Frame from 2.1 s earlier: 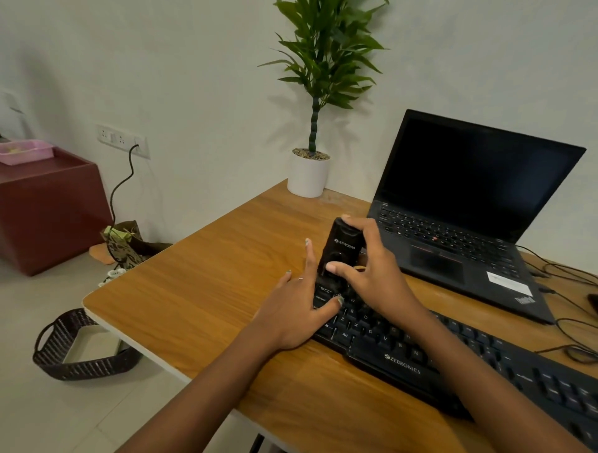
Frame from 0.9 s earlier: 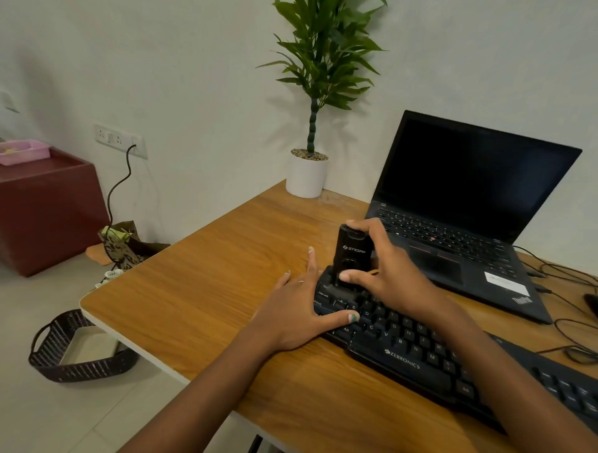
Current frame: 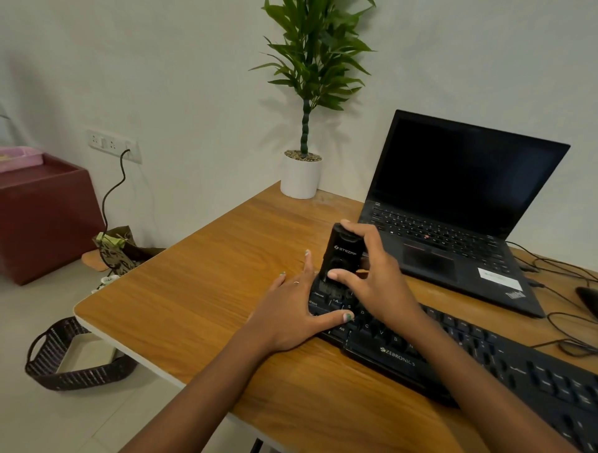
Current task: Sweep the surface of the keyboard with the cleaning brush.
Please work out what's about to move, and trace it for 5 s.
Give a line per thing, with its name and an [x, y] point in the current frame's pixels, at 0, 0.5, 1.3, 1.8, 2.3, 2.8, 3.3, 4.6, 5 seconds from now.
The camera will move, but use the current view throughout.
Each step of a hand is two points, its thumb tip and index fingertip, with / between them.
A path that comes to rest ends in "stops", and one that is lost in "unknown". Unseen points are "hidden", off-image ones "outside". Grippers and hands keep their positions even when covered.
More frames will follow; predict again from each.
black cleaning brush: [340, 260] [347, 272] [345, 269] [341, 275] [333, 275] [330, 280] [328, 282] [366, 292] [358, 276]
left hand: [352, 309]/[312, 244] [354, 310]/[313, 240] [354, 311]/[313, 237] [357, 332]/[337, 277] [355, 331]/[339, 280] [345, 342]/[336, 283] [348, 347]/[336, 286] [346, 345]/[325, 264] [345, 343]/[326, 265]
right hand: [329, 271]/[342, 222] [332, 288]/[346, 235] [332, 283]/[340, 231] [327, 289]/[339, 237] [318, 288]/[337, 236] [315, 294]/[334, 243] [313, 296]/[330, 243] [352, 309]/[366, 252] [341, 291]/[356, 238]

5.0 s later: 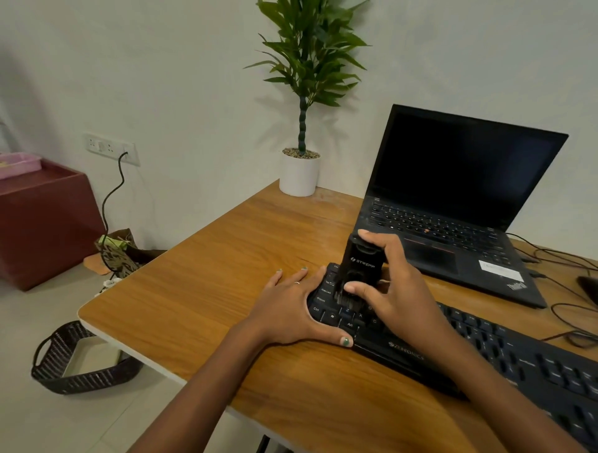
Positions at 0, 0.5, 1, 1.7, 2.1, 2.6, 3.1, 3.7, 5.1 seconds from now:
black cleaning brush: [359, 272] [355, 277] [383, 279] [349, 249] [373, 241] [447, 273] [594, 311] outside outside
left hand: [348, 338]/[327, 262] [348, 338]/[329, 262] [349, 341]/[327, 261] [349, 332]/[328, 266] [348, 338]/[328, 262] [349, 345]/[328, 262] [366, 340]/[346, 260] [464, 404]/[482, 289] [445, 390]/[452, 286]
right hand: [343, 287]/[357, 234] [343, 292]/[361, 241] [367, 291]/[384, 239] [335, 258]/[351, 214] [358, 251]/[374, 208] [436, 286]/[448, 238] [569, 311]/outside outside outside

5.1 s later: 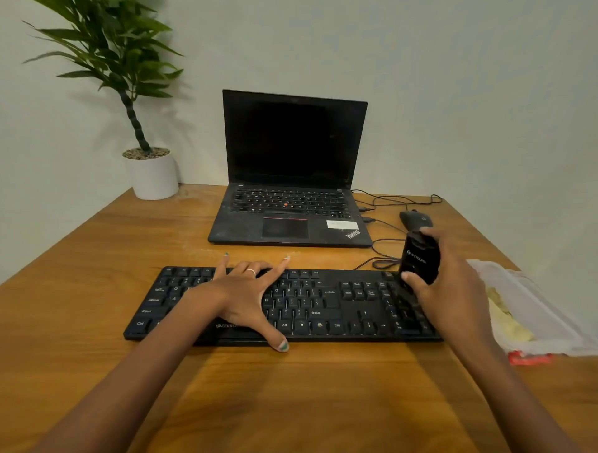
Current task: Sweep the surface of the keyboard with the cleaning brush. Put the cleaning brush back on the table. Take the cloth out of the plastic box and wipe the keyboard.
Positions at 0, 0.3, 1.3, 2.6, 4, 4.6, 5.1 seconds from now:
black cleaning brush: [418, 264] [425, 265] [495, 376] [498, 356] stops
yellow cloth: [505, 318] [505, 318] [505, 318] [466, 293] [393, 274] [399, 289] [394, 298]
left hand: [287, 343]/[290, 252] [286, 343]/[289, 252] [464, 404]/[448, 327] [478, 385]/[451, 363] [382, 258]/[384, 256] [364, 232]/[362, 240] [383, 260]/[390, 257]
right hand: [401, 270]/[424, 225] [410, 271]/[430, 231] [469, 366]/[510, 353] [475, 311]/[473, 305] [426, 260]/[422, 258] [417, 261]/[409, 256] [404, 261]/[440, 237]

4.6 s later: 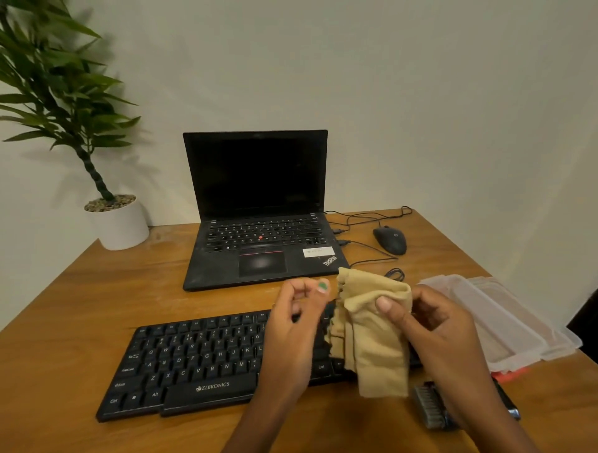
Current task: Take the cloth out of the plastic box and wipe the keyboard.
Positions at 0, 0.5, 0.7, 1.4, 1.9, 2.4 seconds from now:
yellow cloth: [372, 330] [369, 337] [360, 326] [365, 318] [396, 333] [441, 335]
left hand: [329, 283]/[331, 284] [353, 301]/[361, 296] [349, 299]/[366, 304] [358, 314]/[385, 316] [397, 335]/[419, 324] [373, 381]/[355, 287]
right hand: [384, 304]/[377, 297] [372, 303]/[403, 275] [348, 334]/[355, 305] [350, 320]/[347, 297] [396, 330]/[389, 286] [446, 297]/[429, 289]

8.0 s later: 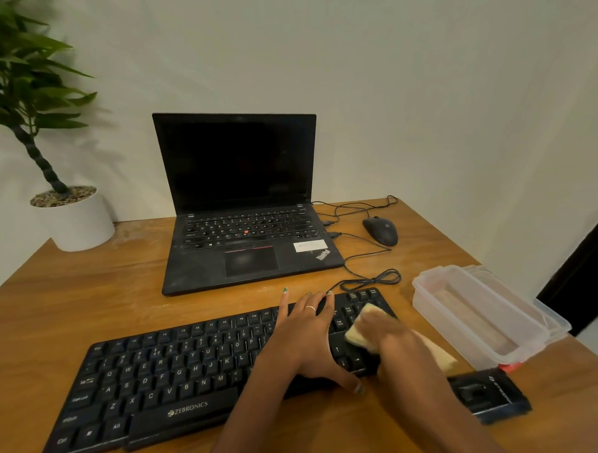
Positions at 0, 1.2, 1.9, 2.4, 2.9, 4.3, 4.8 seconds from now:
yellow cloth: [397, 338] [379, 341] [383, 358] [391, 358] [381, 321] [351, 308] [375, 303]
right hand: [382, 357]/[359, 330] [379, 354]/[368, 319] [374, 426]/[363, 345] [369, 377]/[383, 344] [389, 322]/[375, 293] [368, 307]/[350, 298] [387, 306]/[372, 294]

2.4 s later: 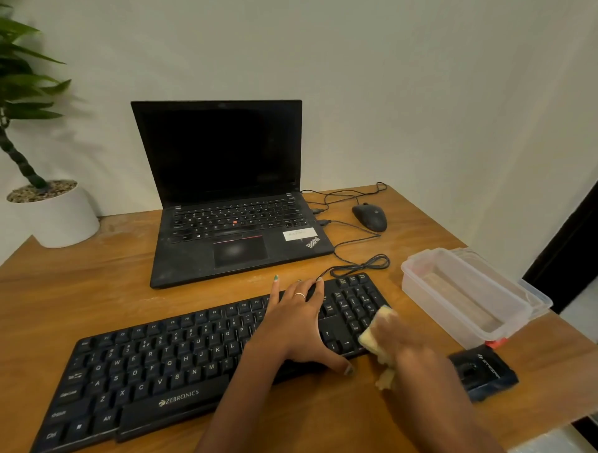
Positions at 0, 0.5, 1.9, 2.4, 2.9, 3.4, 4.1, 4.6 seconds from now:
yellow cloth: [379, 340] [369, 305] [340, 293] [364, 287] [376, 304] [346, 316] [302, 301] [296, 299]
left hand: [351, 364]/[325, 273] [352, 362]/[325, 272] [354, 367]/[332, 277] [353, 368]/[331, 272] [307, 383]/[277, 275] [309, 378]/[275, 274] [312, 378]/[265, 266] [312, 377]/[265, 267]
right hand: [358, 359]/[372, 326] [378, 305]/[363, 278] [357, 292]/[339, 283] [375, 290]/[361, 279] [345, 296]/[332, 279] [328, 328]/[312, 317] [307, 294]/[280, 294] [294, 296]/[272, 300]

